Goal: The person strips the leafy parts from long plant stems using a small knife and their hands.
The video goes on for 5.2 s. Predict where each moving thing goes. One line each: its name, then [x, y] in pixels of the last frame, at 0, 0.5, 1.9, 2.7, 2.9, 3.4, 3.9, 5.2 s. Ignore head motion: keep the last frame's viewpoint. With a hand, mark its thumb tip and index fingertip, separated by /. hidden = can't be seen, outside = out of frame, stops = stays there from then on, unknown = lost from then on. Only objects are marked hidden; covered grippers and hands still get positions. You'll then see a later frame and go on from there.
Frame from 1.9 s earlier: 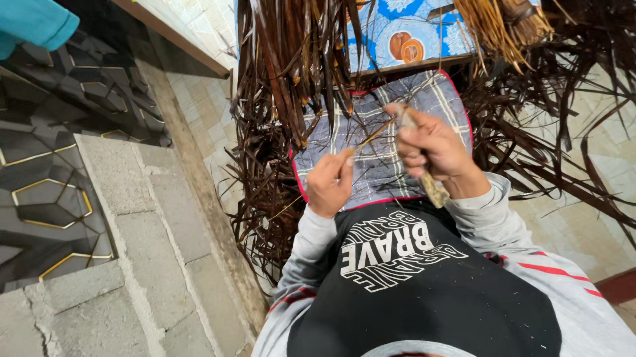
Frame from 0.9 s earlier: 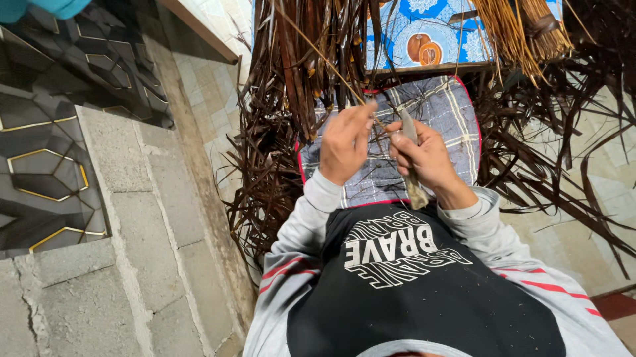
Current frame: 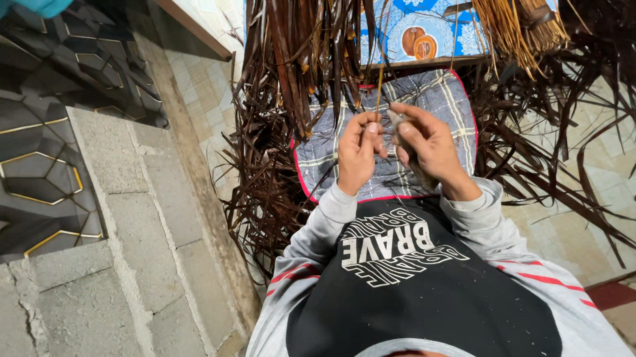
small knife with pale handle: [408, 149] [434, 134] [403, 156] [405, 160] [414, 157] [432, 145] [433, 139] [420, 136]
thin golden leaf midrib: [380, 84] [405, 124] [381, 120] [367, 142] [369, 143] [371, 146] [361, 150] [355, 136]
left hand: [371, 124]/[376, 118] [391, 139]/[396, 130] [378, 130]/[384, 118] [373, 140]/[384, 127] [373, 142]/[386, 131] [374, 150]/[386, 140] [363, 153]/[373, 145] [358, 139]/[366, 133]
right hand: [402, 127]/[395, 107] [424, 99]/[409, 87] [391, 132]/[386, 105] [396, 138]/[387, 108] [400, 138]/[388, 117] [422, 120]/[408, 117] [421, 114]/[412, 109] [419, 123]/[419, 83]

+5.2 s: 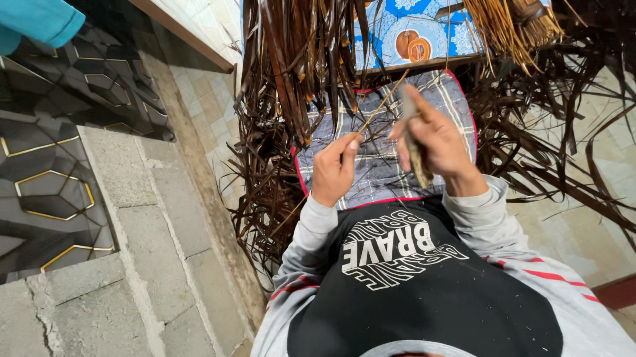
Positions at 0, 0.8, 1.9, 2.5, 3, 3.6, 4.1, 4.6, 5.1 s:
small knife with pale handle: [413, 137] [398, 162] [415, 146] [469, 112] [469, 143] [567, 53] [510, 20] [470, 34] [469, 67]
thin golden leaf midrib: [350, 141] [363, 151] [346, 160] [332, 161] [348, 144] [506, 16] hidden hidden hidden
left hand: [353, 143]/[361, 137] [368, 150]/[375, 154] [345, 163]/[353, 157] [317, 166]/[326, 162] [320, 154]/[328, 148] [262, 162]/[263, 163] [330, 178]/[331, 177] [327, 178]/[327, 175] [337, 175]/[335, 174]
right hand: [412, 124]/[408, 86] [388, 153]/[366, 134] [402, 134]/[384, 133] [458, 86]/[446, 96] [436, 128]/[436, 121] [547, 48]/[547, 44] [483, 20]/[487, 22] [468, 40]/[475, 39] [456, 48]/[452, 57]

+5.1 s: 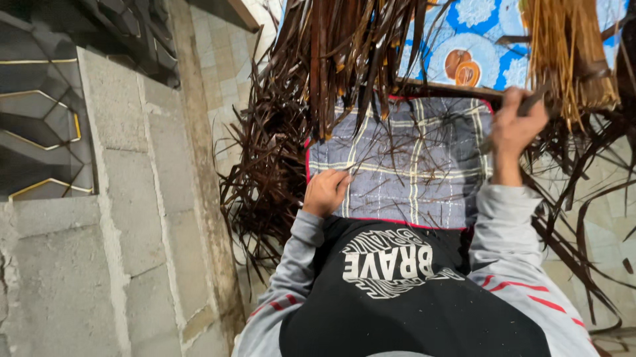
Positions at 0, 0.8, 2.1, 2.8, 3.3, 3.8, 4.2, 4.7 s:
small knife with pale handle: [522, 109] [470, 118] [468, 116] [467, 116] [467, 117] [469, 121] stops
left hand: [351, 179]/[348, 177] [391, 105]/[376, 89] [384, 73]/[385, 67] [359, 68]/[346, 55] [320, 120]/[317, 102] [295, 94]/[285, 81] [336, 109]/[322, 100] [343, 67]/[330, 47]
right hand: [516, 86]/[507, 93] [451, 132]/[462, 121] [452, 128]/[462, 116] [452, 127]/[459, 122] stops

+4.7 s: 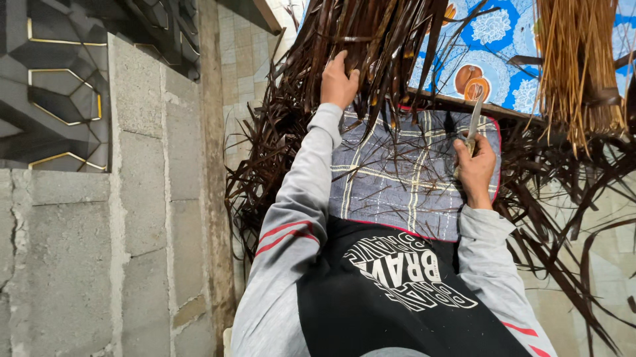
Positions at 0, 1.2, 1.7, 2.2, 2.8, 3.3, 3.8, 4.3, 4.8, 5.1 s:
small knife with pale handle: [472, 134] [474, 124] [474, 129] [469, 122] [471, 122] [438, 127] [535, 68] outside [552, 7] outside
long dark brown palm leaf: hidden [466, 93] [418, 62] [450, 76] [468, 90] [417, 71] [438, 61] [454, 56] [477, 33] [556, 34]
left hand: [356, 69]/[345, 49] [453, 208]/[467, 218] [378, 157]/[394, 146] [373, 176]/[383, 156] [396, 151]/[401, 119] [415, 96]/[408, 82] [434, 98]/[426, 87] [438, 56]/[446, 52] [471, 19]/[475, 21] [440, 16]/[437, 34]
right hand: [457, 140]/[464, 134] [464, 130]/[471, 123] [464, 136]/[466, 132] [461, 136]/[459, 123] [452, 119]/[461, 110] [421, 134]/[433, 122] [492, 78]/[496, 70] outside [503, 14]/[505, 7] outside/[596, 4]

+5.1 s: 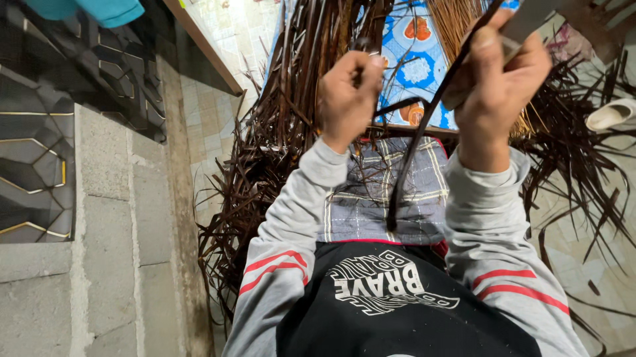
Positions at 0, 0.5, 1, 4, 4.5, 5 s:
small knife with pale handle: [505, 45] [544, 68] hidden hidden [563, 82] [527, 81]
long dark brown palm leaf: [457, 64] [498, 67] hidden [477, 86] [489, 96] [476, 97]
left hand: [378, 63]/[378, 76] [302, 110]/[304, 120] [304, 121]/[291, 115] [249, 160]/[258, 174] [276, 155]/[275, 163] [378, 175]/[371, 167]
right hand: [483, 32]/[475, 44] [577, 9]/[575, 27] unknown

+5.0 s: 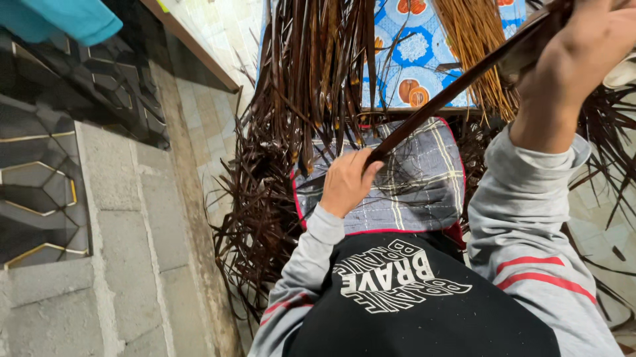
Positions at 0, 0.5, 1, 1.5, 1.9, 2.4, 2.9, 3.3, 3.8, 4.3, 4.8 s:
small knife with pale handle: [532, 48] [409, 96] [448, 72] [497, 62] [422, 96] [435, 94] [385, 143] [379, 140] [368, 154] [371, 160] [381, 158]
long dark brown palm leaf: [477, 71] [405, 71] [428, 65] [481, 55] [410, 79] [423, 74] [363, 86] [344, 75] [346, 76] [352, 73] [368, 58]
left hand: [380, 164]/[372, 156] [383, 151]/[383, 137] [393, 162]/[388, 153] [297, 167]/[293, 164] [399, 151]/[401, 140] [260, 172]/[223, 169] [362, 140]/[361, 122] [345, 128]/[341, 115] [345, 126]/[340, 117] [342, 127]/[340, 109] [340, 132]/[345, 115]
right hand: outside/[589, 16] [395, 94]/[386, 105] [422, 62]/[424, 84] [494, 31]/[486, 57] [405, 89]/[397, 101] [412, 95]/[420, 113] [358, 146]/[367, 153] [380, 138]/[369, 150] [370, 158]/[360, 131] [373, 158]/[361, 132] [381, 153]/[367, 131]

